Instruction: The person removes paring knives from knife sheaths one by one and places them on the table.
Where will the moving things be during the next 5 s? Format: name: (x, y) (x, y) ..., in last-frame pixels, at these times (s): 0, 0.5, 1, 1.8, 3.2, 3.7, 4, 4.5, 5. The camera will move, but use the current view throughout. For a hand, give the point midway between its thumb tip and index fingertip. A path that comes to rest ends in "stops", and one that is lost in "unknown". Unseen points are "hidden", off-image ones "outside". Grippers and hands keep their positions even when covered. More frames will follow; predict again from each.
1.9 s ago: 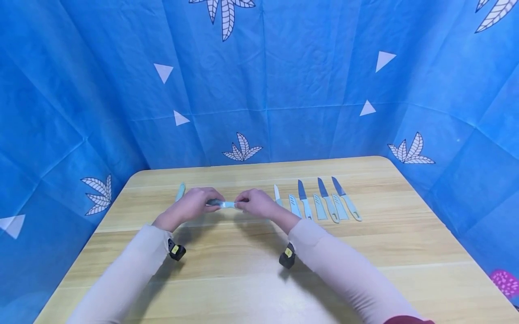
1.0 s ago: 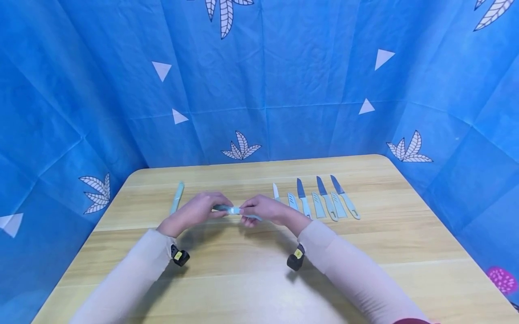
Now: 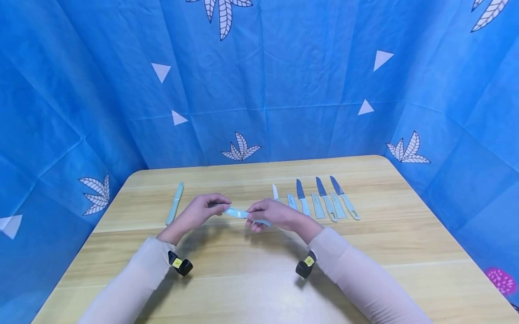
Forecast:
paring knife with light blue handle and white blade: (243, 215) (245, 216) (248, 218) (253, 222) (273, 231) (277, 233) stops
light blue knife sheath: (229, 212) (230, 211) (232, 213) (236, 217) (254, 224) (258, 228) stops
left hand: (225, 205) (225, 208) (228, 208) (237, 216) (255, 222) (257, 223) stops
right hand: (243, 218) (245, 219) (247, 220) (251, 224) (270, 234) (273, 237) (275, 238) stops

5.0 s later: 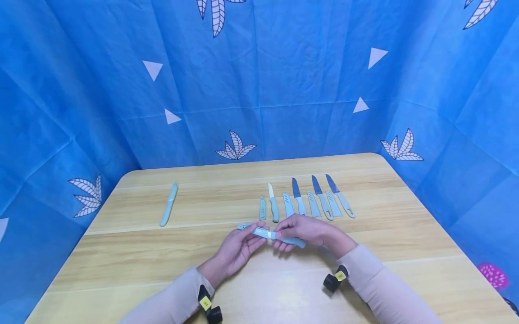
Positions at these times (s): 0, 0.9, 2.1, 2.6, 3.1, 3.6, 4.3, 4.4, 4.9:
paring knife with light blue handle and white blade: (274, 236) (280, 234) (288, 234) (292, 234) (293, 230) (287, 223) (274, 214) (272, 212) (263, 203)
light blue knife sheath: (255, 230) (253, 229) (253, 228) (251, 227) (245, 224) (241, 222) (235, 216) (235, 215) (232, 209)
left hand: (254, 225) (252, 224) (252, 222) (248, 222) (242, 220) (237, 218) (231, 214) (231, 213) (229, 208)
right hand: (272, 239) (278, 238) (287, 236) (291, 237) (291, 233) (285, 226) (272, 217) (270, 214) (260, 205)

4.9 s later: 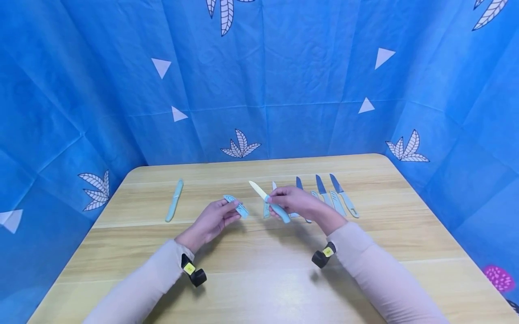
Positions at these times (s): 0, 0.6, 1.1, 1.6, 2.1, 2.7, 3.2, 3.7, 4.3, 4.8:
paring knife with light blue handle and white blade: (268, 200) (262, 198) (260, 194) (255, 193) (255, 195) (254, 197) (252, 199) stops
right hand: (265, 202) (257, 199) (254, 195) (250, 194) (249, 196) (249, 197) (246, 200) (246, 200) (250, 203) (251, 203)

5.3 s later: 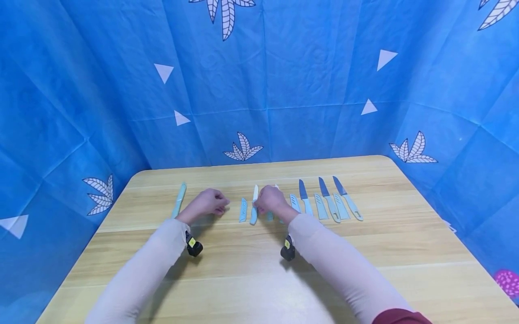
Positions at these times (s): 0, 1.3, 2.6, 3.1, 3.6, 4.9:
paring knife with mint green handle and white blade: (178, 204) hidden (178, 208) (181, 207) (188, 206) (207, 208)
mint green knife sheath: (182, 192) hidden (182, 193) (185, 192) (188, 189) (200, 191)
left hand: (223, 204) (188, 194) (175, 207) (179, 201) (184, 199) (201, 201)
right hand: (253, 208) (241, 197) (236, 199) (226, 198) (222, 200) (214, 210)

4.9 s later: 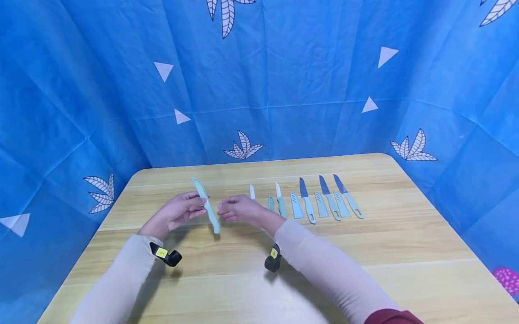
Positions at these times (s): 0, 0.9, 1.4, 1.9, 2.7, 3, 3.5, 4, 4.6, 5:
paring knife with mint green handle and white blade: (208, 206) (216, 207) (221, 209) (227, 209) (240, 209) (246, 212) (255, 216) (265, 223) (274, 228) (276, 232)
mint green knife sheath: (200, 189) (206, 190) (211, 191) (215, 194) (225, 198) (230, 201) (238, 207) (247, 214) (257, 220) (259, 224)
left hand: (201, 199) (208, 198) (212, 196) (214, 192) (222, 193) (227, 196) (235, 201) (244, 207) (253, 212) (254, 218)
right hand: (215, 209) (217, 215) (223, 216) (226, 213) (236, 213) (242, 214) (252, 219) (262, 225) (271, 232) (274, 236)

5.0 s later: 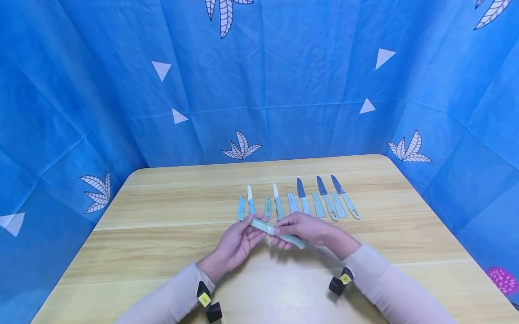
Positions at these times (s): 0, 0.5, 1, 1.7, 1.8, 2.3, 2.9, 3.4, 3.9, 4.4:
paring knife with mint green handle and white blade: (273, 231) (275, 235) (276, 237) (279, 237) (279, 238) (284, 238) (290, 238) (296, 236) (295, 235) (293, 229)
right hand: (271, 235) (273, 239) (274, 242) (276, 242) (278, 242) (282, 242) (288, 243) (293, 241) (294, 239) (290, 233)

